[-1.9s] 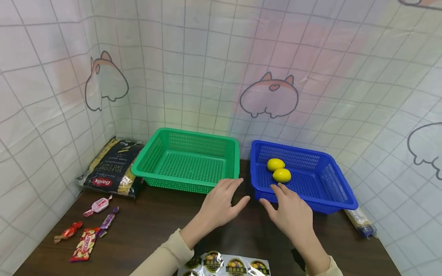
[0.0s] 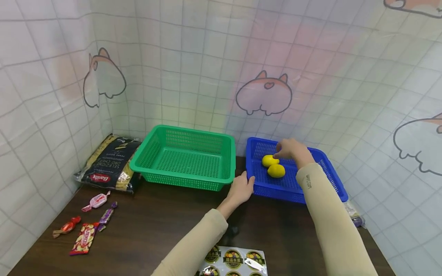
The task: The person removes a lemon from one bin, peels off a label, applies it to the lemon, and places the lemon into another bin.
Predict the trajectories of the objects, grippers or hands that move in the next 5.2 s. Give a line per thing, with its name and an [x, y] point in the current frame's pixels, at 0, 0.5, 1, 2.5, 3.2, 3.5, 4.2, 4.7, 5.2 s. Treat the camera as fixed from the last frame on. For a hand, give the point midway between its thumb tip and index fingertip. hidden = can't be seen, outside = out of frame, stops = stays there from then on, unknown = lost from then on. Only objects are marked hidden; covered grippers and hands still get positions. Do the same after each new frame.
yellow lemon: [276, 171] [276, 171] [276, 171] [275, 176] [282, 167] [282, 163] [283, 160] [279, 164] [274, 176]
right hand: [273, 154] [272, 156] [275, 158] [273, 173] [276, 166] [274, 161] [276, 159] [274, 165] [269, 178]

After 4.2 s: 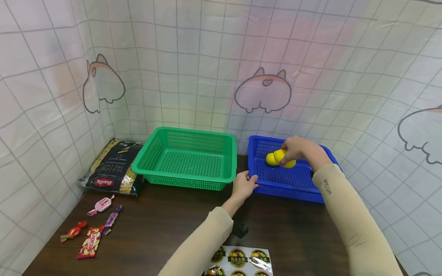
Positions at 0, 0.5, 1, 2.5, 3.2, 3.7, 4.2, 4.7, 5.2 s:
yellow lemon: [284, 158] [279, 162] [273, 175] [245, 216] [237, 218] stops
left hand: [254, 173] [255, 173] [255, 173] [242, 197] [236, 205] stops
right hand: [278, 156] [275, 163] [270, 176] [242, 214] [234, 217] [234, 218] [230, 217] [210, 241] [213, 243]

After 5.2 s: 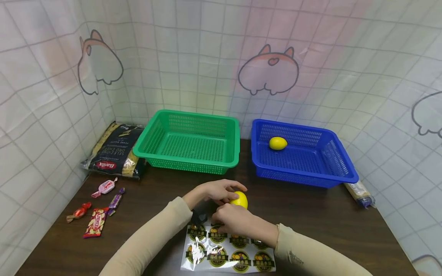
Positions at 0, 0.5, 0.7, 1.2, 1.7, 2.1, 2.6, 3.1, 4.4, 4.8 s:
round black and gold sticker: [218, 235] [218, 234] [218, 234] [218, 235] [221, 234] [238, 214] [246, 202] [245, 203] [242, 203] [241, 204]
right hand: [216, 227] [217, 226] [217, 226] [220, 226] [225, 226] [237, 207] [246, 195] [245, 195] [240, 195] [238, 196]

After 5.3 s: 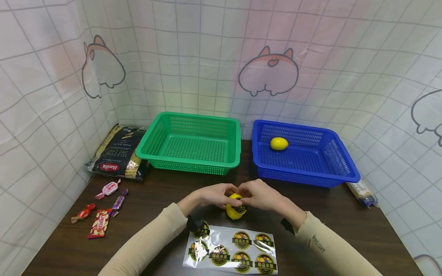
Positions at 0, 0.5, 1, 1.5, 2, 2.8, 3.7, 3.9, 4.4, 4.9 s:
yellow lemon: [235, 206] [234, 206] [232, 206] [232, 206] [233, 206] [233, 208] [228, 190] [226, 180] [217, 154] [203, 125]
round black and gold sticker: [239, 206] [236, 206] [233, 206] [234, 206] [235, 206] [234, 209] [228, 192] [226, 183] [216, 157] [205, 128]
left hand: [239, 195] [237, 197] [234, 197] [234, 197] [234, 198] [234, 200] [229, 182] [227, 172] [218, 147] [204, 120]
right hand: [236, 196] [233, 195] [232, 196] [233, 196] [234, 197] [235, 198] [238, 177] [237, 170] [238, 157] [237, 156]

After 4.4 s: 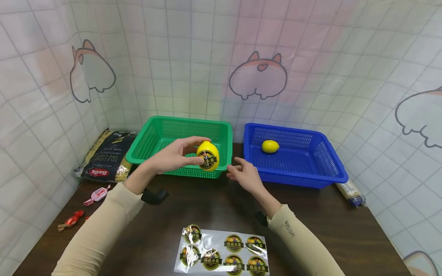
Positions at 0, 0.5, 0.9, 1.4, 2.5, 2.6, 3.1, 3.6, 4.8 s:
yellow lemon: [208, 156] [194, 128] [186, 123] [179, 125] [185, 153] [186, 154] stops
round black and gold sticker: [207, 159] [196, 131] [187, 121] [181, 124] [188, 151] [189, 152] stops
left hand: [209, 150] [195, 124] [188, 118] [181, 121] [190, 146] [190, 147] [192, 150] [192, 150] [208, 145]

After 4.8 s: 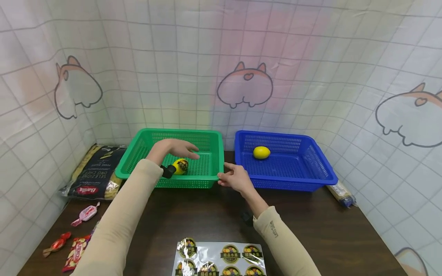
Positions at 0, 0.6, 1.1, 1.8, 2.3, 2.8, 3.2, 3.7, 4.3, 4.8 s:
left hand: [200, 154] [210, 167] [212, 180] [224, 190] [235, 186] [242, 176] [241, 174] [243, 175] [243, 178] [242, 180]
right hand: [220, 167] [220, 167] [222, 170] [227, 183] [239, 177] [243, 168] [246, 151] [249, 142] [252, 148] [255, 152]

